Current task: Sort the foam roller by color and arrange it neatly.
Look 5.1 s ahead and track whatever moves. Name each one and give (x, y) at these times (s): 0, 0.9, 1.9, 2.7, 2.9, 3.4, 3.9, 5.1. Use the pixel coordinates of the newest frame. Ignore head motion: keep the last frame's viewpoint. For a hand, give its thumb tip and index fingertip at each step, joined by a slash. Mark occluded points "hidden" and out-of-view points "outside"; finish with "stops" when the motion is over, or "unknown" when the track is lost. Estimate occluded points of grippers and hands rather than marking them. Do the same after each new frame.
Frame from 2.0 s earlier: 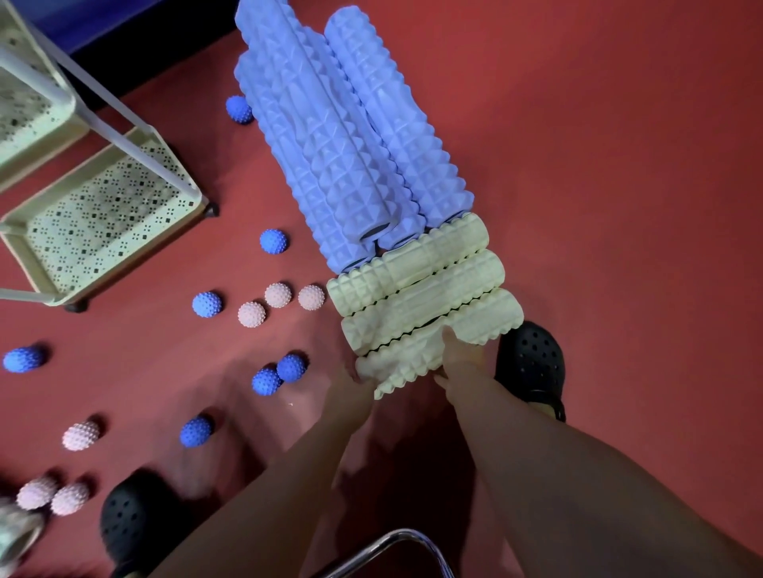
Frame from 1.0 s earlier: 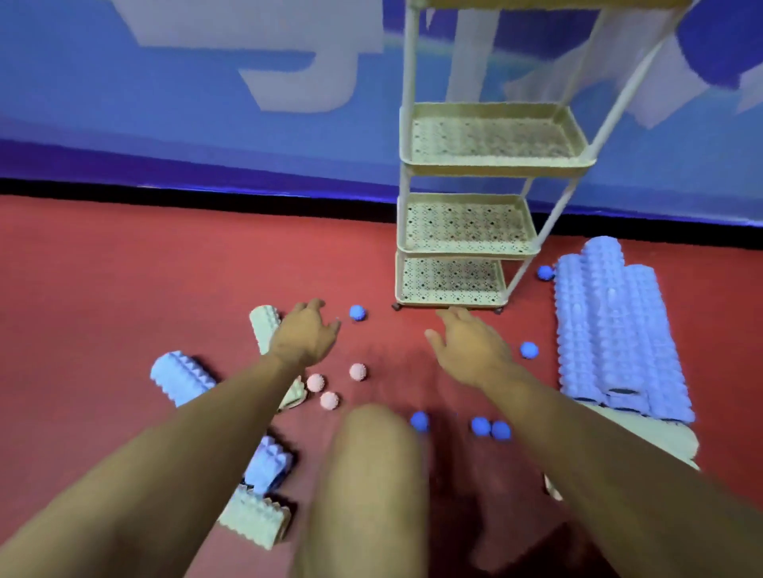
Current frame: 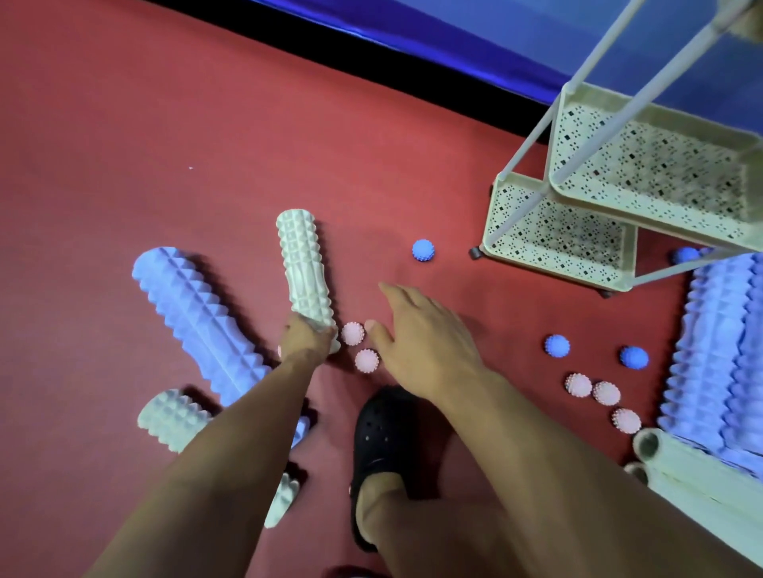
pale green foam roller: (306, 279) (447, 151) hidden outside outside (746, 513) (753, 514) (738, 502)
left hand: (339, 326)/(310, 327) (515, 296)/(483, 272) unknown
right hand: (371, 317)/(384, 276) (598, 251)/(606, 186) unknown

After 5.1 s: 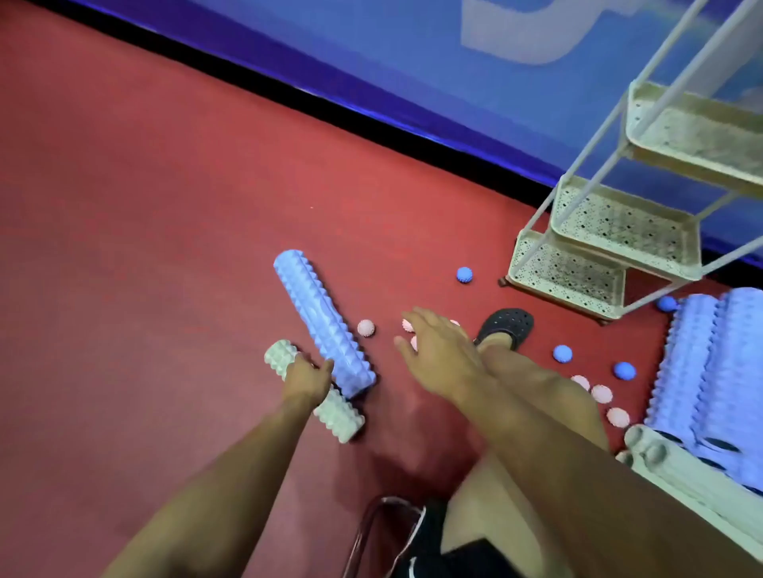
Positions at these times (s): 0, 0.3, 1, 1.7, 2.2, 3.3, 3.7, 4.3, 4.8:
pale green foam roller: (315, 392) (315, 383) (313, 380) (407, 238) outside (730, 543) (705, 528) (681, 513) (681, 513)
left hand: (330, 362)/(309, 361) (343, 409)/(330, 428) (355, 397)/(349, 410) (432, 313)/(414, 310) outside (672, 473)/(654, 464) (665, 470)/(655, 461) (693, 462)/(688, 461) (761, 436)/(732, 408)
right hand: (399, 337)/(405, 312) (392, 358)/(393, 328) (385, 350)/(388, 327) (492, 308)/(499, 275) outside (754, 522)/(722, 532) (727, 510)/(694, 524) (754, 514)/(751, 518) outside

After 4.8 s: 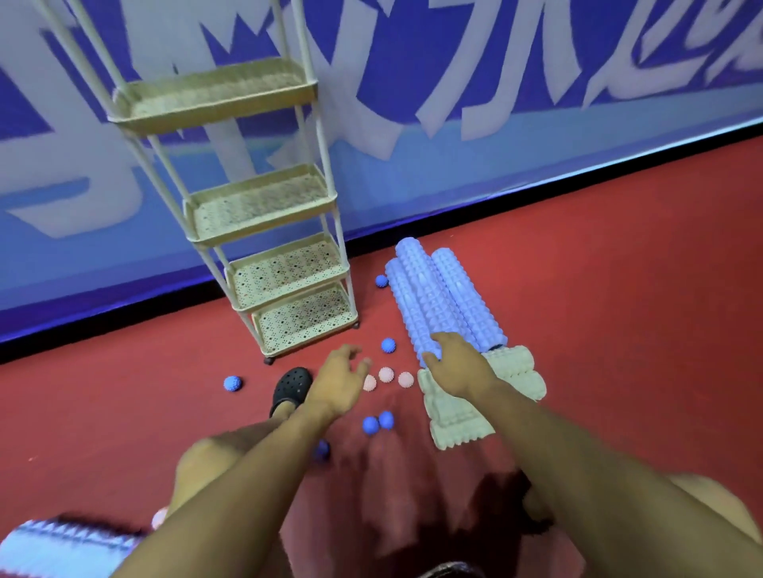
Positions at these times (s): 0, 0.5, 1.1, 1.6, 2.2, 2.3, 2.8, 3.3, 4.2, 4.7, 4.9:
blue spiky massage ball: (381, 281) (381, 281) (381, 281) (381, 286) (384, 291) (372, 288) (273, 303) (290, 337) (348, 398) (355, 418) (341, 417)
left hand: (369, 359)/(360, 351) (343, 335)/(334, 327) (384, 290)/(379, 281) (382, 289)/(379, 283) (394, 291)/(383, 285) (380, 290)/(372, 285) (272, 314)/(259, 299) (273, 339)/(281, 334) (284, 440)/(283, 438) (249, 471)/(230, 471) (185, 523)/(142, 547)
right hand: (426, 352)/(434, 333) (398, 324)/(405, 305) (413, 292)/(415, 279) (418, 296)/(422, 280) (396, 295)/(398, 275) (380, 301)/(381, 274) (278, 345)/(277, 276) (278, 367)/(272, 323) (342, 401)/(343, 387) (348, 419)/(353, 404) (340, 419)/(344, 406)

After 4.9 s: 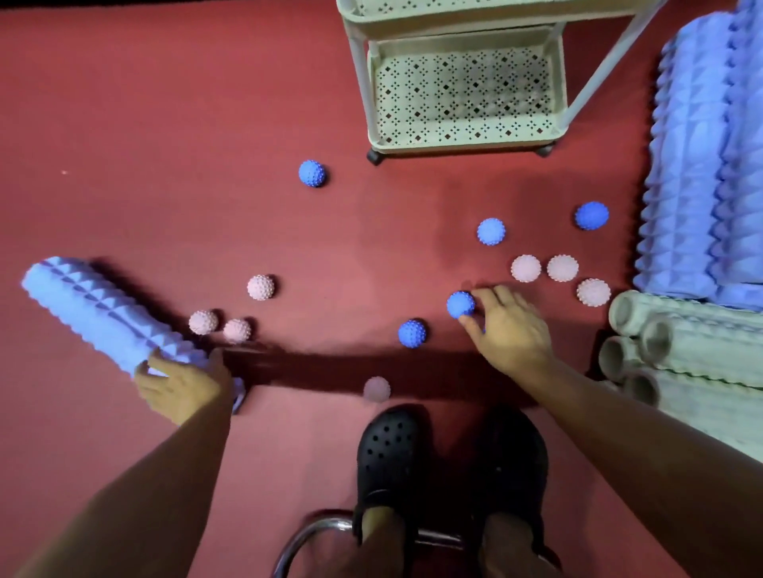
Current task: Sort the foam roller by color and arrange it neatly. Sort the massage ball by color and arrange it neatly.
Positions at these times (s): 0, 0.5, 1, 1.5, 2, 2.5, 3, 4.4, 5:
long blue foam roller: (129, 334) (132, 333) outside hidden hidden outside outside outside outside
blue spiky massage ball: (460, 304) (441, 284) (422, 264) stops
left hand: (219, 354)/(166, 363) (212, 357)/(220, 367) (42, 234)/outside unknown
right hand: (464, 320)/(476, 298) (385, 308)/(388, 273) (83, 118)/outside unknown

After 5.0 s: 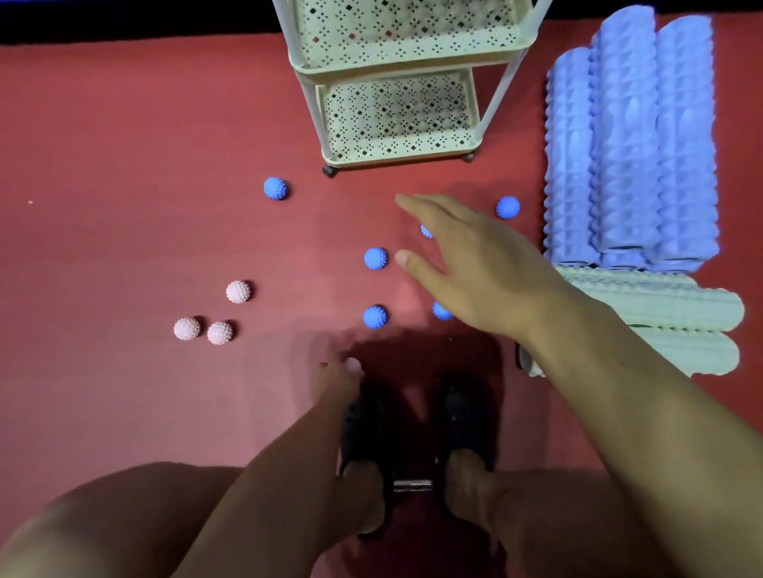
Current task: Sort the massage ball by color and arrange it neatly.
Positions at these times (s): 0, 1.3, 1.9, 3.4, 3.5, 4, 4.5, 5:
blue spiky massage ball: (376, 259) (376, 259) (376, 259) (384, 251) (397, 246) (414, 252) stops
blue spiky massage ball: (275, 188) (275, 188) (275, 188) (275, 188) (275, 188) (275, 188) (281, 186) (377, 222)
blue spiky massage ball: (427, 230) (427, 230) (427, 230) (427, 230) (427, 230) (427, 230) (427, 230) (428, 214)
pink spiky massage ball: (353, 366) (416, 254) (413, 275) stops
pink spiky massage ball: (238, 291) (238, 291) (238, 291) (430, 252) (433, 253) (439, 253) (437, 269) (435, 285)
left hand: (359, 375)/(341, 356) (413, 254)/(411, 254) (320, 276)/(310, 272) (391, 258)/(383, 241) (399, 253)/(391, 238) (411, 259)/(408, 241) (285, 199)/(271, 173) (387, 230)/(373, 225)
right hand: (405, 249)/(403, 190) (408, 271)/(408, 247) (408, 284)/(414, 266) (426, 255)/(434, 241) (430, 256)/(439, 243) (431, 253)/(439, 238) (399, 253)/(399, 222) (427, 219)/(424, 205)

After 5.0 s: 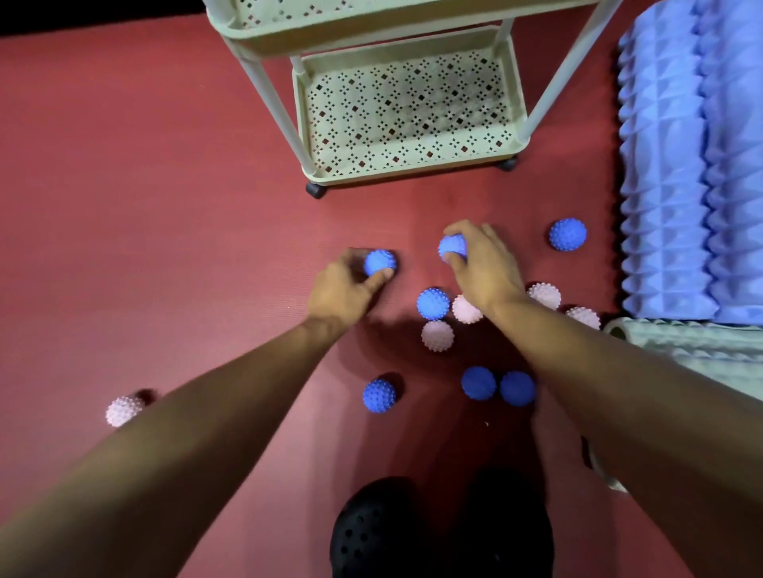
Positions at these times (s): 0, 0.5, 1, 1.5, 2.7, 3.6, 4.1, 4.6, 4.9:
blue spiky massage ball: (380, 263) (460, 280) (454, 279) (454, 279) (454, 279) (454, 279) (454, 279) (450, 263) (449, 255)
blue spiky massage ball: (452, 248) (490, 273) stops
blue spiky massage ball: (379, 396) (379, 396) (379, 396) (379, 396) (379, 396) (379, 396) (386, 395) (485, 273) (536, 331)
pink spiky massage ball: (124, 410) (124, 410) (124, 410) (131, 409) (401, 276) (408, 326) stops
pink spiky massage ball: (168, 418) (168, 418) (166, 418) (164, 417) (488, 285) (461, 317) stops
left hand: (394, 274)/(375, 265) (461, 293)/(454, 269) (308, 311)/(303, 292) (193, 441)/(171, 399) (404, 292)/(417, 259) (404, 332)/(396, 316) (393, 417)/(378, 385) (488, 301)/(480, 268) (456, 261)/(448, 232)
right hand: (451, 256)/(446, 236) (487, 283)/(494, 265) (429, 295)/(435, 269) (320, 377)/(323, 341) (475, 277)/(486, 269) (462, 322)/(463, 307) (524, 315)/(527, 308) (476, 278)/(485, 266) (516, 340)/(541, 324)

